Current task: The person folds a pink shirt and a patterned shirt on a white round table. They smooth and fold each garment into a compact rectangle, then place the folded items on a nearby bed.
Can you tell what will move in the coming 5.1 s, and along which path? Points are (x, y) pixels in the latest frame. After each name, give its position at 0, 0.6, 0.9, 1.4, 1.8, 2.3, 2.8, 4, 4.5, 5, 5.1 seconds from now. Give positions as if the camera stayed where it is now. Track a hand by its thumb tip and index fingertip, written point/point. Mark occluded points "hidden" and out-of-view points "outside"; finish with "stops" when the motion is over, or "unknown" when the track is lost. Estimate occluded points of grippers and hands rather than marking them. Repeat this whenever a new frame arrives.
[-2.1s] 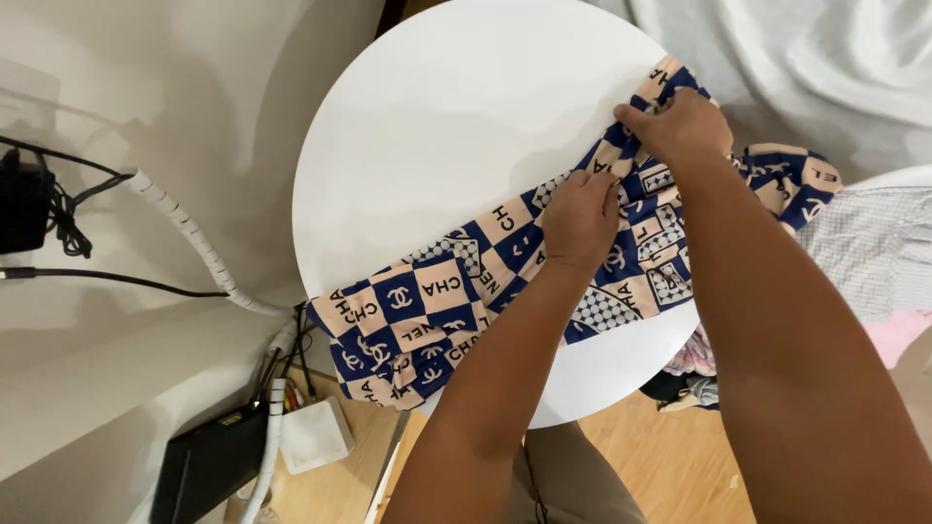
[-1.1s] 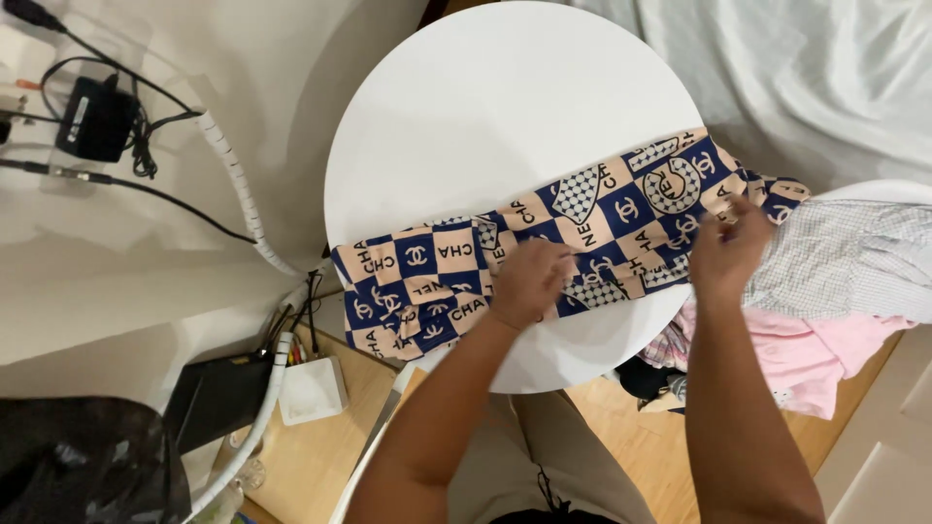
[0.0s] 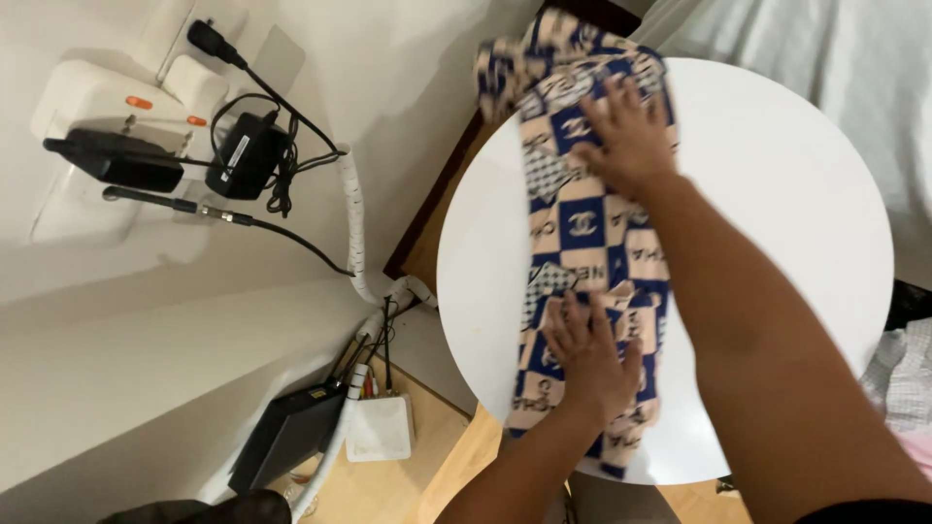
navy and peach checkered logo-print garment: (590, 233) (630, 261) (620, 280) (629, 298) (631, 322) (630, 336) (617, 356) (616, 352) (602, 326) (596, 308) (597, 313)
left hand: (633, 341)/(586, 294) (635, 377)/(632, 338) (613, 412)/(605, 388) (624, 376)/(629, 335) outside/(653, 472) (632, 519)/(643, 481) (619, 521)/(633, 502) (565, 434)/(560, 404) (563, 424)/(524, 390) (615, 428)/(591, 384) (619, 432)/(590, 383)
right hand: (569, 151)/(579, 98) (645, 379)/(648, 339) (678, 424)/(667, 391) (656, 399)/(642, 383) outside/(666, 497) (660, 515)/(652, 490) outside/(653, 512) (715, 429)/(703, 383) (690, 409)/(708, 367) (616, 412)/(627, 363) (619, 419)/(628, 367)

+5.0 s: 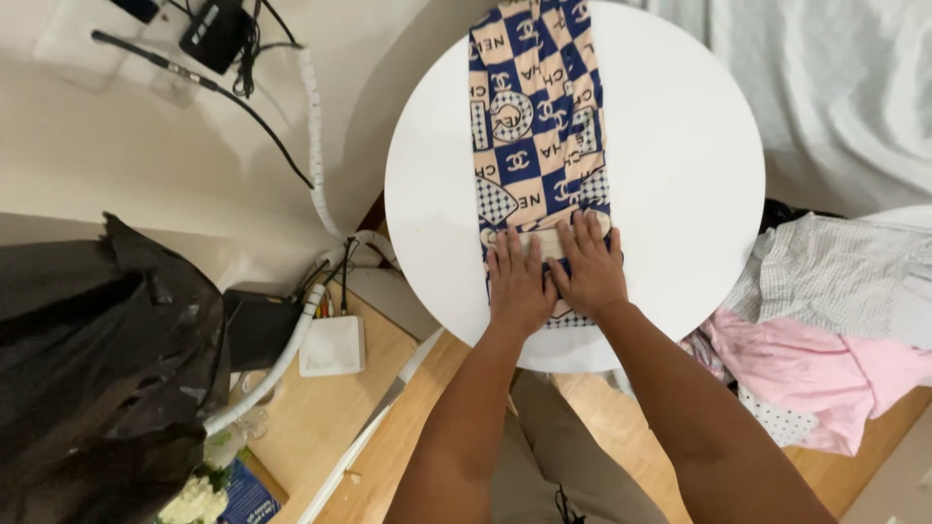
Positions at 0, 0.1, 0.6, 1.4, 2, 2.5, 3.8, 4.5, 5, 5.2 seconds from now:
navy and peach checkered logo-print garment: (542, 167) (542, 172) (557, 177) (538, 215) (536, 199) (544, 195) (549, 249) (551, 206) (563, 190) (574, 186)
left hand: (551, 274)/(534, 234) (554, 278)/(534, 235) (537, 320)/(555, 293) (512, 312)/(497, 284) (550, 293)/(539, 257) (553, 275)/(551, 234) (525, 345)/(526, 335) (560, 272)/(549, 233) (562, 251)/(560, 214) (566, 245)/(567, 208)
right hand: (553, 260)/(565, 219) (555, 265)/(565, 222) (608, 320)/(590, 289) (627, 302)/(624, 283) (559, 279)/(555, 246) (563, 260)/(567, 229) (621, 345)/(610, 318) (564, 253)/(563, 219) (570, 237)/(576, 206) (573, 234)/(582, 203)

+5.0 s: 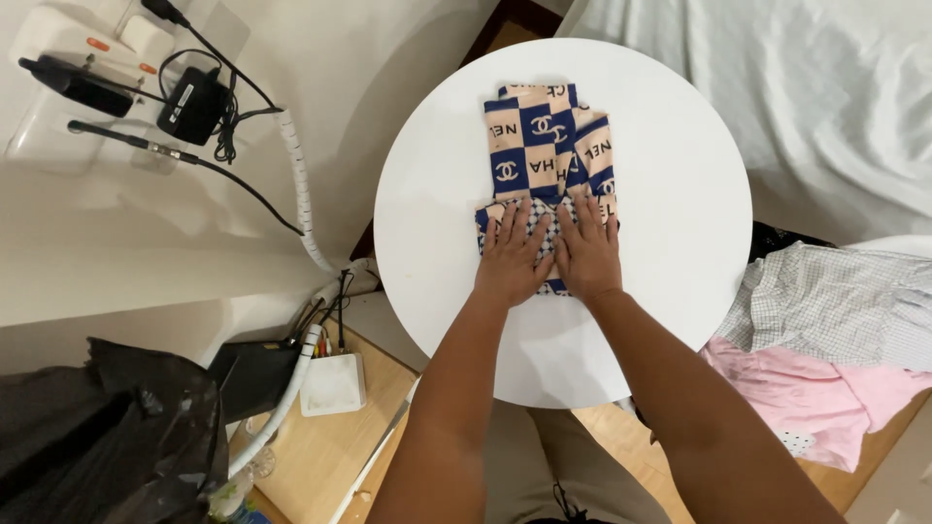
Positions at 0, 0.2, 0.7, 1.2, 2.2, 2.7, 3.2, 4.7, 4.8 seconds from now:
navy and peach checkered logo-print garment: (548, 192) (558, 187) (557, 176) (543, 181) (551, 189) (568, 239) (558, 224) (566, 379) (589, 399)
left hand: (551, 255)/(546, 217) (555, 249)/(553, 210) (537, 150)/(527, 122) (540, 111)/(538, 102) (516, 223)/(533, 202) (530, 201)/(524, 166) (557, 228)/(564, 193) (504, 356)/(487, 303) (515, 383)/(488, 305)
right hand: (558, 239)/(562, 207) (561, 236)/(568, 204) (593, 167)/(604, 169) (577, 127)/(590, 127) (578, 240)/(571, 206) (633, 209)/(634, 186) (563, 226)/(574, 193) (649, 391)/(628, 371) (709, 422)/(668, 389)

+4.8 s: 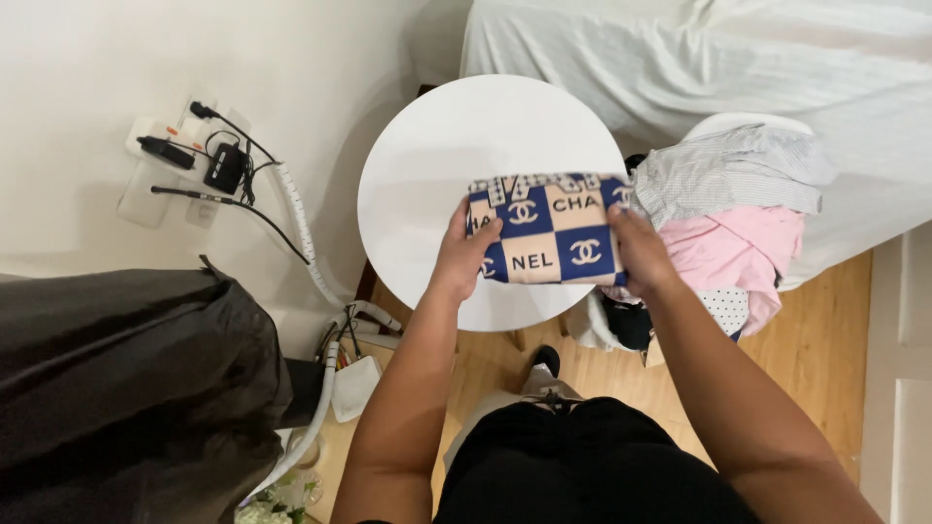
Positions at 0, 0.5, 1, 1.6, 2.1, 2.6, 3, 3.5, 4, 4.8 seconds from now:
navy and peach checkered logo-print garment: (549, 229) (661, 227) outside outside outside outside outside outside outside outside
left hand: (498, 223)/(476, 197) (560, 201)/(577, 155) (860, 299)/(897, 230) outside outside outside outside outside outside outside
right hand: (615, 209)/(597, 214) (790, 209)/(741, 192) outside outside outside outside outside outside outside outside

